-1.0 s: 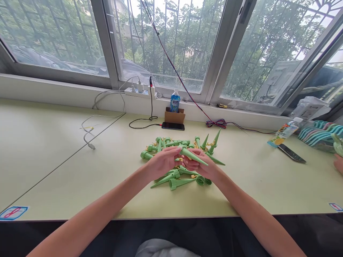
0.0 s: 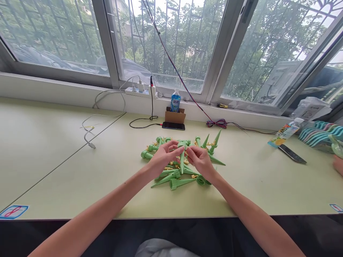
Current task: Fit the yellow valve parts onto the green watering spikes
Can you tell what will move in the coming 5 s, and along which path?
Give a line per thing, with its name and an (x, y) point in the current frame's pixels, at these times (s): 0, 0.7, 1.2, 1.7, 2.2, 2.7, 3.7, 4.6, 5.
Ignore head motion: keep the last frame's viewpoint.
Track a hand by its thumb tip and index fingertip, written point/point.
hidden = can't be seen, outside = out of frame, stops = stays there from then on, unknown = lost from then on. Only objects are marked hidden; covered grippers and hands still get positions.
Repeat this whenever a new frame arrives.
green watering spike: (182, 158) (183, 156) (185, 156) (187, 150) (187, 151) (186, 154) (187, 155) (185, 151) (184, 148)
left hand: (186, 147)/(181, 147) (188, 153)/(187, 149) (189, 156)/(190, 151) (189, 153)/(186, 146) (185, 145)/(186, 170) (187, 146)/(188, 168) (186, 160)/(191, 159) (191, 158)/(185, 163) (189, 151)/(184, 157)
right hand: (187, 148)/(190, 159) (190, 146)/(194, 158) (191, 144)/(194, 157) (195, 144)/(197, 158) (193, 146)/(195, 160) (192, 148)/(195, 160) (190, 146)/(196, 160) (188, 148)/(194, 161) (188, 148)/(191, 161)

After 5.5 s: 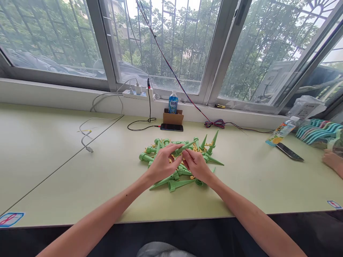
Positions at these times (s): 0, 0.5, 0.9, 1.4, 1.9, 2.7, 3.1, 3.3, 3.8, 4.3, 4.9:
left hand: (184, 156)/(187, 148) (182, 159)/(186, 148) (180, 160)/(184, 149) (178, 161)/(183, 153) (179, 161)/(181, 150) (181, 161)/(182, 149) (181, 162)/(182, 149) (180, 161)/(182, 148) (180, 163)/(183, 153) (180, 164)/(182, 156) (180, 162)/(183, 150)
right hand: (183, 151)/(187, 162) (180, 153)/(183, 163) (179, 156)/(183, 166) (179, 157)/(185, 167) (179, 155)/(182, 165) (181, 153)/(180, 164) (179, 156)/(179, 167) (179, 156)/(179, 167) (177, 157)/(183, 169) (177, 158)/(186, 169) (180, 156)/(182, 166)

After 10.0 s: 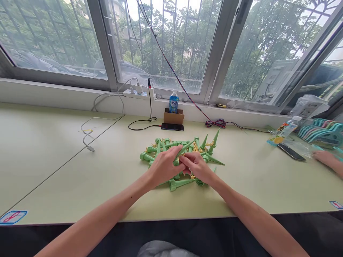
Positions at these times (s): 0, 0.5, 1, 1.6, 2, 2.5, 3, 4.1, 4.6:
left hand: (180, 162)/(184, 151) (180, 164)/(183, 152) (180, 161)/(184, 151) (179, 163)/(183, 152) (179, 164)/(182, 155) (182, 160)/(183, 151) (184, 158)/(182, 143) (182, 149)/(183, 152) (183, 150)/(182, 152)
right hand: (179, 156)/(185, 169) (179, 157)/(185, 169) (180, 155)/(183, 168) (179, 156)/(183, 168) (178, 158)/(183, 171) (181, 152)/(181, 167) (183, 149)/(182, 160) (178, 156)/(183, 161) (176, 160)/(183, 164)

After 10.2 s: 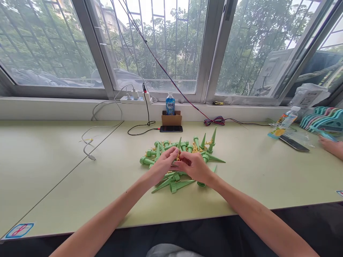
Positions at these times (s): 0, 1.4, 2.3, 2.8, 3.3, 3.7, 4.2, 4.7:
green watering spike: (179, 148) (175, 159) (174, 161) stops
left hand: (182, 150)/(181, 157) (179, 159)/(174, 164) (176, 153)/(170, 162) (165, 148)/(154, 159) (171, 149)/(161, 157) (173, 150)/(163, 159) (174, 153)/(173, 157) (174, 153)/(173, 158)
right hand: (175, 162)/(183, 166) (182, 151)/(190, 162) (184, 150)/(194, 159) (179, 153)/(188, 160) (181, 150)/(187, 156) (182, 149)/(189, 156) (192, 144)/(191, 146) (196, 160)/(193, 162)

